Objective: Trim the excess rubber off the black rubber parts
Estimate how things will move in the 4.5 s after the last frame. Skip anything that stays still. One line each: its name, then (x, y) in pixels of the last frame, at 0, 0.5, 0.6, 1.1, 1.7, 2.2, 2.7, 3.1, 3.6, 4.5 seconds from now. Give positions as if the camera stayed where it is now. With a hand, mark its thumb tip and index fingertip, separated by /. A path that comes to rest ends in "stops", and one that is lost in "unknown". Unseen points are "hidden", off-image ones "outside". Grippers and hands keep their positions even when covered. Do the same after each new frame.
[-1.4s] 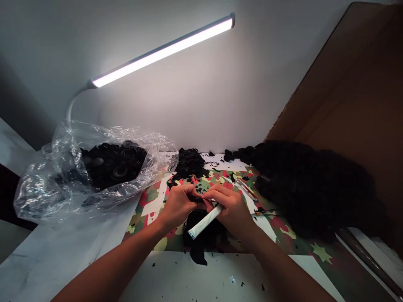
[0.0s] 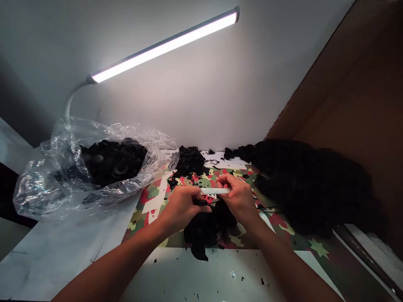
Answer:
white-handled trimming knife: (214, 191) (256, 210) (257, 200) (234, 219) (230, 221) (230, 212) (251, 195) (224, 215) (224, 194) (237, 208)
small round black rubber part: (200, 201) (195, 198) (195, 198) (194, 198) (194, 200) (196, 200) (200, 193) stops
left hand: (209, 206)/(195, 207) (210, 205)/(191, 202) (211, 205)/(190, 201) (202, 204)/(189, 203) (200, 206)/(190, 205) (206, 207)/(191, 205) (208, 201)/(207, 191) (210, 198)/(206, 189) (211, 198)/(206, 188) (208, 202)/(202, 191)
right hand: (217, 187)/(216, 189) (227, 186)/(212, 190) (230, 182)/(212, 194) (206, 203)/(206, 209) (204, 204)/(200, 207) (207, 194)/(203, 197) (221, 179)/(224, 187) (210, 189)/(205, 186) (220, 184)/(220, 189) (209, 189)/(210, 199)

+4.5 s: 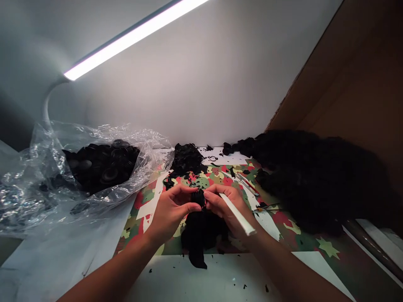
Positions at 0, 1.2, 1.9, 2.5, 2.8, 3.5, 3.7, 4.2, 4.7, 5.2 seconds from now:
white-handled trimming knife: (236, 212) (223, 224) (221, 215) (241, 207) (231, 212) (228, 208) (228, 198) (250, 190) (251, 201) (231, 210)
black molded rubber sheet: (202, 233) (202, 233) (202, 209) (202, 210) (200, 210) (205, 206) (207, 208) (206, 210) (200, 210) (199, 209)
left hand: (203, 206)/(197, 193) (151, 167)/(155, 162) (198, 201)/(196, 190) (200, 203)/(189, 202) (196, 200)/(191, 200) (199, 200)/(192, 203) (199, 199)/(193, 194) (199, 203)/(191, 201) (198, 200)/(186, 198) (192, 189)/(183, 198)
right hand: (204, 192)/(206, 203) (205, 218)/(206, 211) (203, 196)/(205, 196) (208, 193)/(208, 195) (203, 201)/(207, 208) (213, 189)/(209, 194) (220, 184)/(218, 190) (222, 182)/(226, 190) (222, 181)/(223, 190) (207, 192)/(205, 197)

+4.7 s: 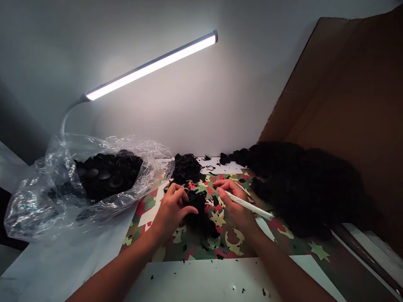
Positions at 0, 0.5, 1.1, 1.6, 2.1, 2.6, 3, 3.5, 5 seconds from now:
white-handled trimming knife: (246, 205) (227, 213) (225, 219) (219, 222) (224, 197) (230, 212) (226, 215) (234, 214) (208, 222)
black molded rubber sheet: (200, 215) (199, 213) (196, 206) (195, 207) (199, 214) (197, 213) (198, 214) (200, 216) (196, 215)
left hand: (198, 206)/(187, 204) (193, 195)/(184, 204) (194, 196)/(186, 192) (198, 201)/(190, 197) (191, 194)/(187, 190) (190, 195)/(184, 189) (194, 197)/(191, 189) (194, 210)/(197, 201) (194, 202)/(193, 197)
right hand: (220, 187)/(220, 195) (206, 197)/(204, 202) (202, 201)/(201, 208) (200, 203)/(196, 208) (217, 191)/(216, 197) (204, 198)/(204, 207) (201, 200)/(199, 207) (208, 193)/(204, 198) (196, 206)/(197, 202)

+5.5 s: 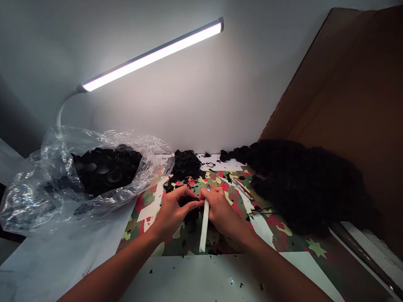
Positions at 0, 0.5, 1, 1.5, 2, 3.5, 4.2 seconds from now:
white-handled trimming knife: (205, 223) (199, 222) (215, 219) (205, 232) (214, 211) (245, 207) (240, 214)
black molded rubber sheet: (197, 216) (198, 220) (197, 212) (196, 215) (197, 206) (194, 211) (196, 214)
left hand: (201, 201)/(198, 200) (195, 205)/(193, 204) (194, 199)/(188, 195) (191, 205)/(193, 203) (189, 193)/(183, 189) (190, 194)/(186, 189) (198, 200)/(197, 192)
right hand: (203, 203)/(204, 208) (203, 206)/(203, 209) (200, 196)/(201, 204) (204, 208)/(203, 213) (209, 195)/(208, 201) (213, 184)/(202, 189) (206, 188)/(206, 205)

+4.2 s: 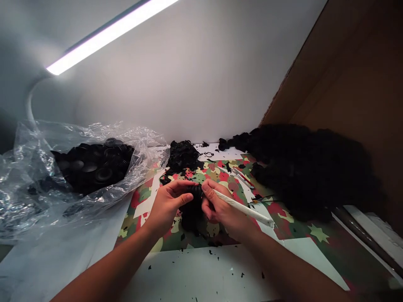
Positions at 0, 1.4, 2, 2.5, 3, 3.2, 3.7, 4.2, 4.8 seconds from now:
white-handled trimming knife: (241, 207) (242, 208) (233, 214) (243, 189) (203, 201) (199, 201) (203, 206) (207, 209) (201, 211)
black molded rubber sheet: (193, 210) (188, 209) (188, 210) (196, 206) (193, 198) (191, 195) (199, 204) (199, 200) (203, 214)
left hand: (195, 194)/(194, 185) (192, 193)/(191, 191) (192, 193)/(192, 192) (189, 189)/(198, 185) (190, 179)/(189, 169) (191, 183)/(192, 172) (198, 198)/(196, 181) (191, 189)/(188, 182) (200, 197)/(195, 191)
right hand: (203, 182)/(204, 199) (206, 189)/(208, 192) (201, 196)/(203, 205) (209, 173)/(211, 183) (191, 184)/(194, 186) (191, 184)/(198, 185) (190, 192)/(190, 180) (191, 194)/(189, 177) (196, 191)/(196, 196)

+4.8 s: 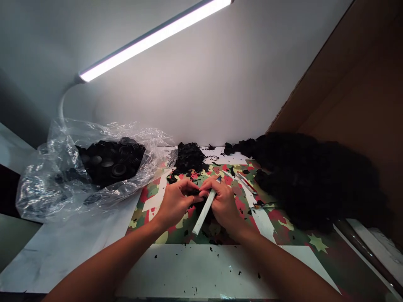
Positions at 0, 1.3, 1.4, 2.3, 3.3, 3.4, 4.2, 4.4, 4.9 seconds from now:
white-handled trimming knife: (205, 211) (208, 210) (206, 209) (207, 209) (214, 200) (218, 209) (223, 212) (233, 205) (238, 207)
black molded rubber sheet: (207, 213) (205, 207) (205, 207) (209, 206) (211, 199) stops
left hand: (205, 197)/(200, 192) (203, 196)/(197, 192) (203, 197)/(198, 193) (194, 189)/(193, 188) (196, 187)/(190, 182) (197, 189)/(191, 183) (197, 190)/(197, 180) (199, 191)/(197, 182) (199, 191)/(193, 188)
right hand: (201, 191)/(202, 196) (201, 190)/(200, 193) (203, 190)/(202, 195) (201, 192)/(199, 189) (209, 181)/(208, 186) (206, 183)/(206, 191) (203, 186)/(204, 194) (215, 177)/(208, 181) (205, 191)/(209, 197)

